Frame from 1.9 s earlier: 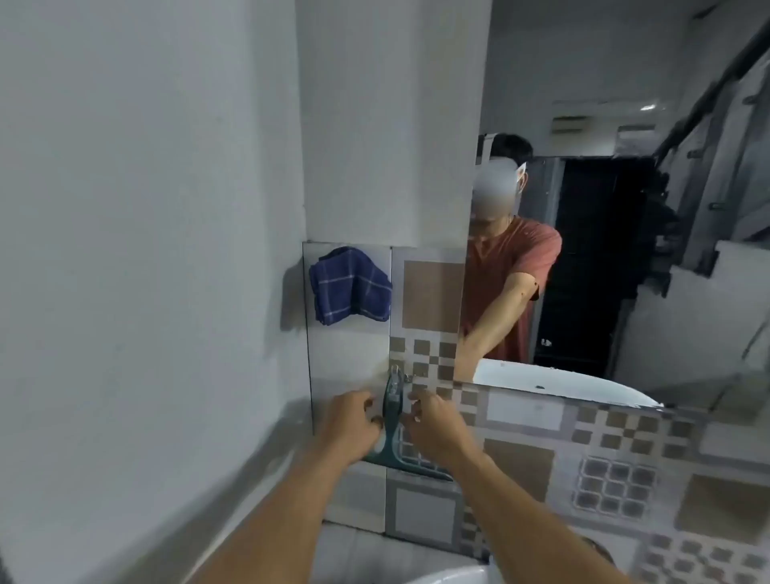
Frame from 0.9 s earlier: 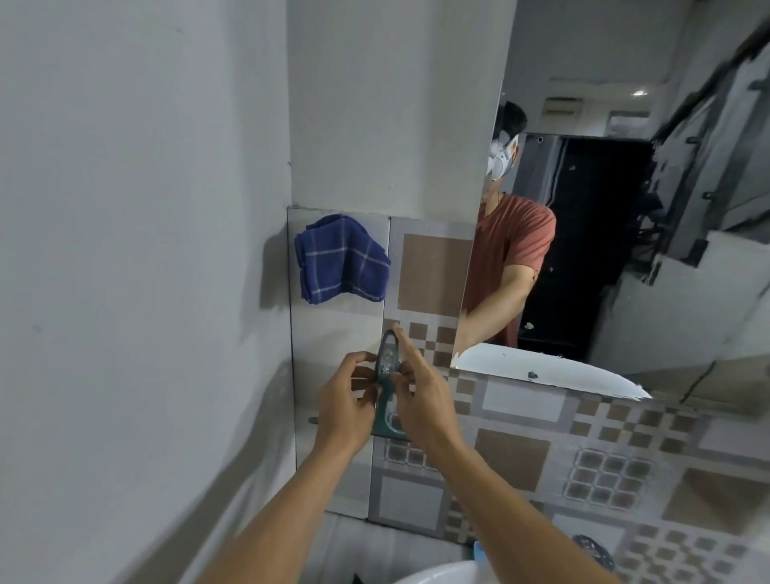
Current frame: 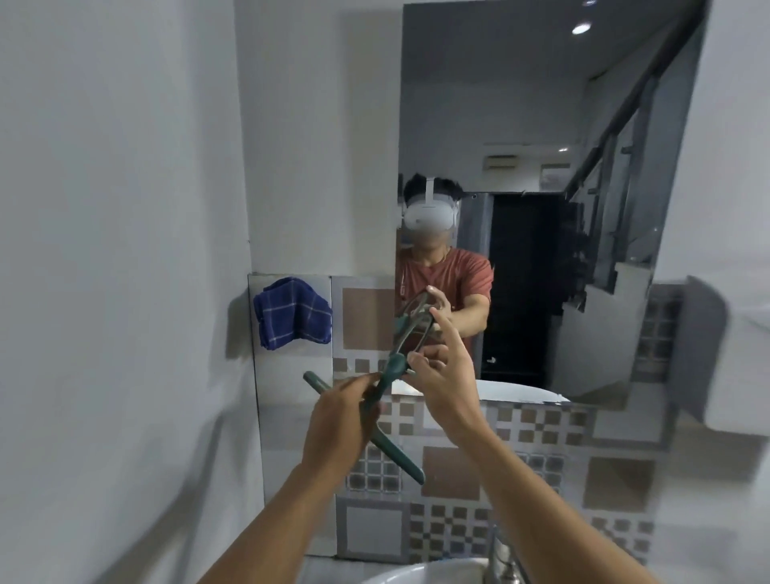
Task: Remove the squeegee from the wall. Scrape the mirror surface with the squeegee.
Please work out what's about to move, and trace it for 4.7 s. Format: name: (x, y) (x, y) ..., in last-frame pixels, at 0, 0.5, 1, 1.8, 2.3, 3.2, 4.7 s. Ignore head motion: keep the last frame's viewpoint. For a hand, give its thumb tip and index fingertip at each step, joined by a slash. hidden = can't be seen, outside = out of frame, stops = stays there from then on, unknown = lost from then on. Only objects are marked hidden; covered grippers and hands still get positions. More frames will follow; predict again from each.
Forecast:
teal squeegee: (377, 393) (436, 337) (464, 231) (462, 92) (454, 93) (513, 87) (645, 77)
left hand: (384, 397)/(382, 379) (437, 342)/(447, 324) (447, 254)/(463, 229) (458, 239)/(445, 201) (454, 246)/(443, 199) (455, 247)/(444, 197) (452, 256)/(444, 200)
right hand: (412, 356)/(431, 308) (481, 331)/(486, 282) (505, 254)/(499, 222) (503, 94)/(482, 70) (493, 100)/(467, 68) (556, 98)/(539, 69) (695, 116)/(679, 75)

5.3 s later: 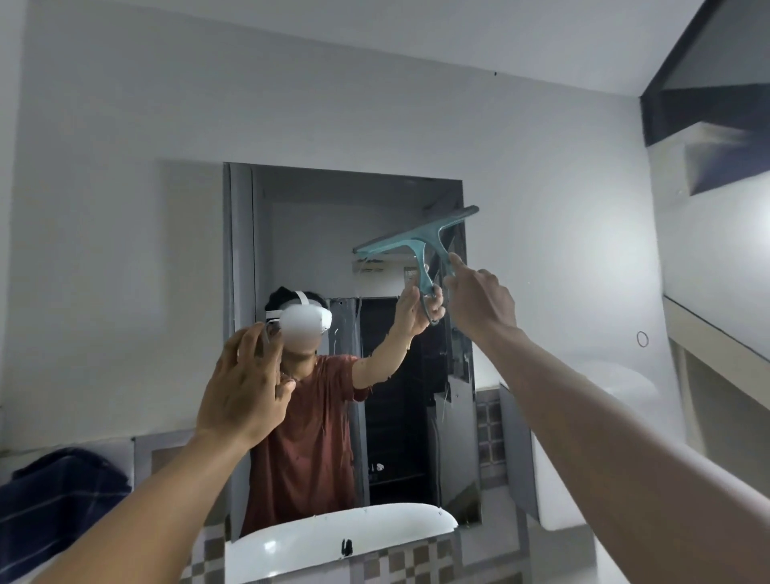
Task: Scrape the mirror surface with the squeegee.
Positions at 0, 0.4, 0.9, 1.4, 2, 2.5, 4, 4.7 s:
teal squeegee: (433, 242) (430, 262) (422, 285) (382, 312) (335, 321) (306, 325) (364, 341) (406, 336)
left hand: (290, 392)/(275, 334) (290, 391)/(273, 334) (283, 406)/(269, 351) (270, 468)/(261, 405) (270, 478)/(265, 413) (273, 497)/(269, 432) (274, 467)/(273, 430) (288, 385)/(287, 334)
right hand: (459, 278)/(450, 251) (442, 308)/(444, 274) (413, 334)/(426, 290) (352, 346)/(389, 316) (296, 361)/(335, 330) (287, 374)/(314, 333) (420, 358)/(387, 329) (462, 364)/(429, 328)

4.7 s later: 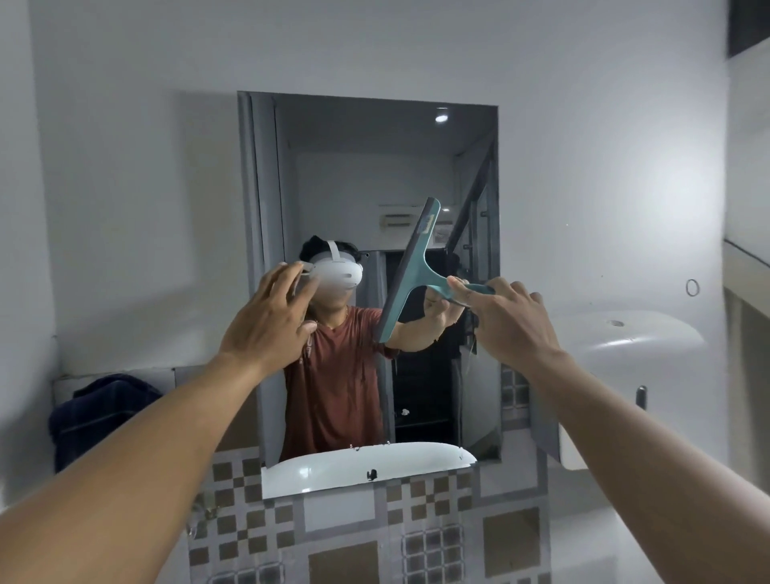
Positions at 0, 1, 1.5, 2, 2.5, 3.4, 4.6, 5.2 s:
teal squeegee: (430, 278) (459, 312) (456, 324) (436, 346) (373, 362) (347, 390) (447, 365) (468, 383)
left hand: (312, 325)/(310, 275) (308, 328)/(308, 279) (303, 315)/(305, 272) (300, 300)/(304, 251) (289, 285)/(297, 241) (291, 298)/(293, 256) (306, 358)/(308, 299) (304, 359)/(307, 300)
right hand: (487, 307)/(455, 270) (470, 363)/(472, 316) (454, 380)/(466, 327) (412, 387)/(440, 346) (336, 406)/(369, 364) (380, 439)/(361, 387) (505, 398)/(465, 355) (501, 443)/(485, 385)

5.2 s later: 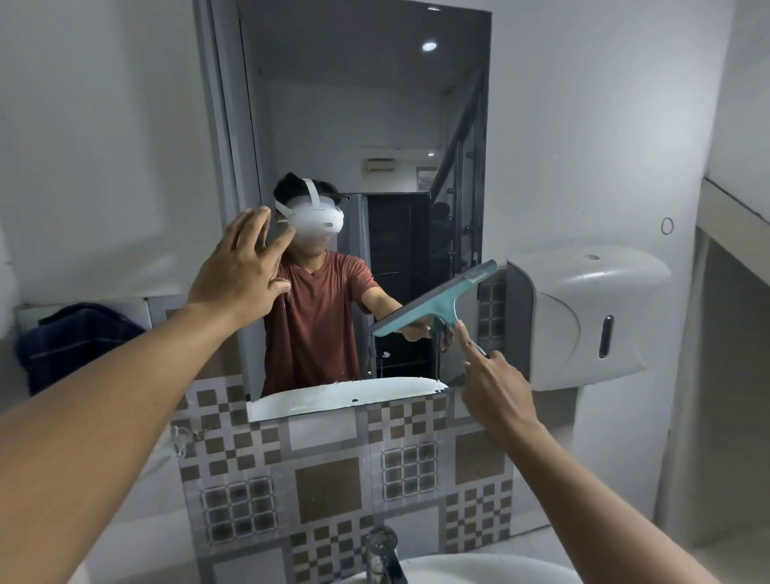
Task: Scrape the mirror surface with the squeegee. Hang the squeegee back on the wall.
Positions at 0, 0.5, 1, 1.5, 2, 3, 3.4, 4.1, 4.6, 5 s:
teal squeegee: (448, 313) (443, 347) (428, 369) (418, 376) (378, 395) (321, 425) (321, 432) (327, 443) (355, 439) (364, 431)
left hand: (283, 289)/(284, 228) (284, 287)/(284, 228) (278, 286)/(282, 228) (277, 287)/(282, 227) (276, 285)/(281, 224) (276, 298)/(277, 242) (275, 298)/(277, 244) (284, 334)/(289, 274) (317, 368)/(324, 327) (376, 432)/(391, 412)
right hand: (475, 368)/(463, 314) (446, 403)/(457, 352) (410, 423)/(433, 373) (386, 413)/(419, 367) (338, 424)/(382, 386) (301, 491)/(326, 429) (318, 509)/(328, 435) (330, 502)/(339, 433) (370, 473)/(381, 447) (397, 448)/(400, 419)

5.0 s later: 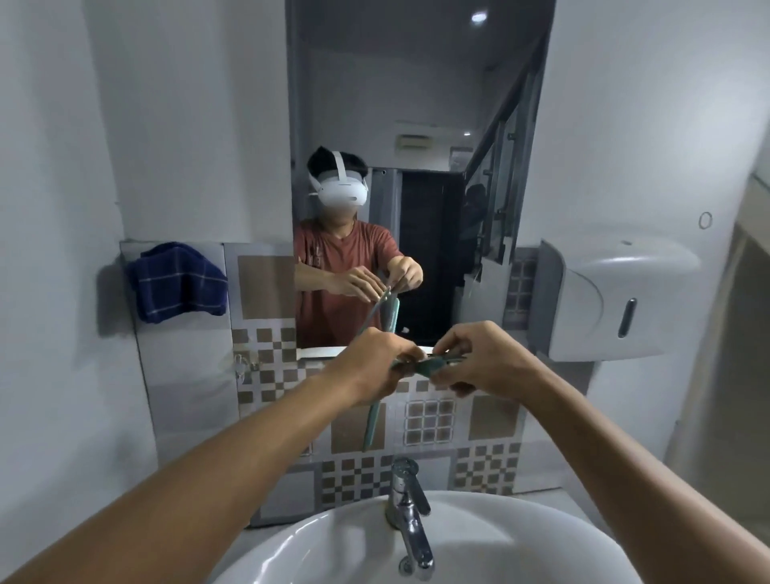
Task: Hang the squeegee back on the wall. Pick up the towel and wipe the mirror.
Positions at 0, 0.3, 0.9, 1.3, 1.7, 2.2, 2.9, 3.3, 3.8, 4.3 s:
teal squeegee: (407, 365) (398, 354) (291, 381) (232, 400) (214, 387) (215, 387) (222, 393) (220, 378) stops
left hand: (413, 371)/(427, 357) (404, 360)/(412, 348) (316, 341)/(322, 307) (264, 374)/(269, 320) (244, 377)/(242, 329) (234, 393)/(233, 347) (237, 408)/(235, 360) (219, 383)/(220, 350) (156, 239)/(153, 227) (172, 255)/(167, 253)
right hand: (433, 382)/(436, 361) (434, 341)/(437, 324) (335, 319)/(340, 281) (281, 366)/(272, 315) (261, 368)/(250, 328) (252, 382)/(238, 345) (253, 400)/(246, 358) (259, 364)/(246, 335) (204, 251)/(198, 247) (198, 265)/(202, 272)

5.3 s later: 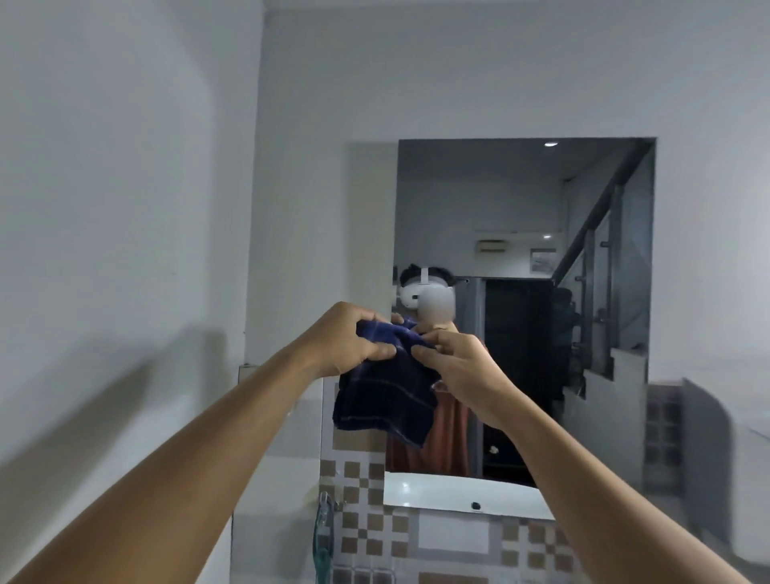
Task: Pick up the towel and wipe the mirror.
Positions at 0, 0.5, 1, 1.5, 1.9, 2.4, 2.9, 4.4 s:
blue plaid towel: (385, 383) (443, 337) (472, 287) (459, 197) (447, 203) (431, 198) (454, 175) (613, 216)
left hand: (393, 349)/(397, 339) (463, 286)/(464, 284) (447, 223)/(457, 236) (462, 350)/(448, 296) (464, 363)/(447, 301) (465, 360)/(450, 299) (464, 360)/(450, 299) (461, 367)/(449, 300)
right hand: (417, 350)/(412, 350) (478, 299)/(481, 304) (489, 278)/(511, 244) (456, 179)/(473, 145) (430, 190)/(441, 175) (403, 190)/(409, 156) (429, 155)/(444, 126) (598, 197)/(627, 165)

